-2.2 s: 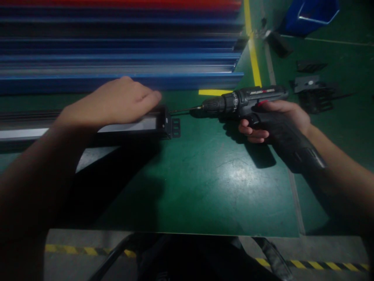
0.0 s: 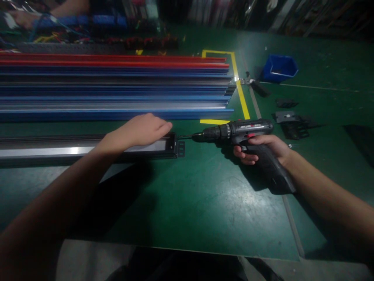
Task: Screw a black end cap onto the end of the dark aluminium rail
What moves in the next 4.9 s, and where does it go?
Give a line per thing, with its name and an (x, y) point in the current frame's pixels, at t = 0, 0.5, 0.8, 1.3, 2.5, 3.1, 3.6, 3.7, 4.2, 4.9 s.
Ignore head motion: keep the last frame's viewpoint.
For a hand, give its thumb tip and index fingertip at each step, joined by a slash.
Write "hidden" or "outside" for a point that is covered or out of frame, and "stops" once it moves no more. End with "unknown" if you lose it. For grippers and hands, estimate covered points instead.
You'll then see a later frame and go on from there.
right hand: (250, 141)/(240, 147) (251, 141)/(237, 150) (252, 142)/(235, 151) (250, 144)/(240, 150) (248, 145)/(241, 151) (249, 141)/(239, 149) (249, 140)/(239, 147) (249, 140)/(238, 146) (249, 138)/(237, 147) (246, 134)/(237, 144)

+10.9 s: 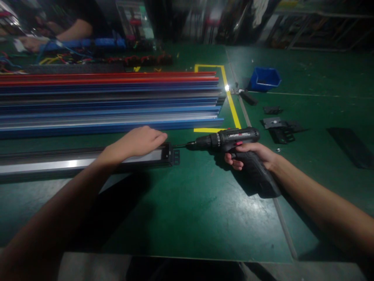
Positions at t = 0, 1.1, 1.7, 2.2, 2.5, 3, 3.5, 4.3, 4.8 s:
right hand: (237, 150)/(229, 154) (237, 148)/(229, 152) (235, 143)/(226, 149) stops

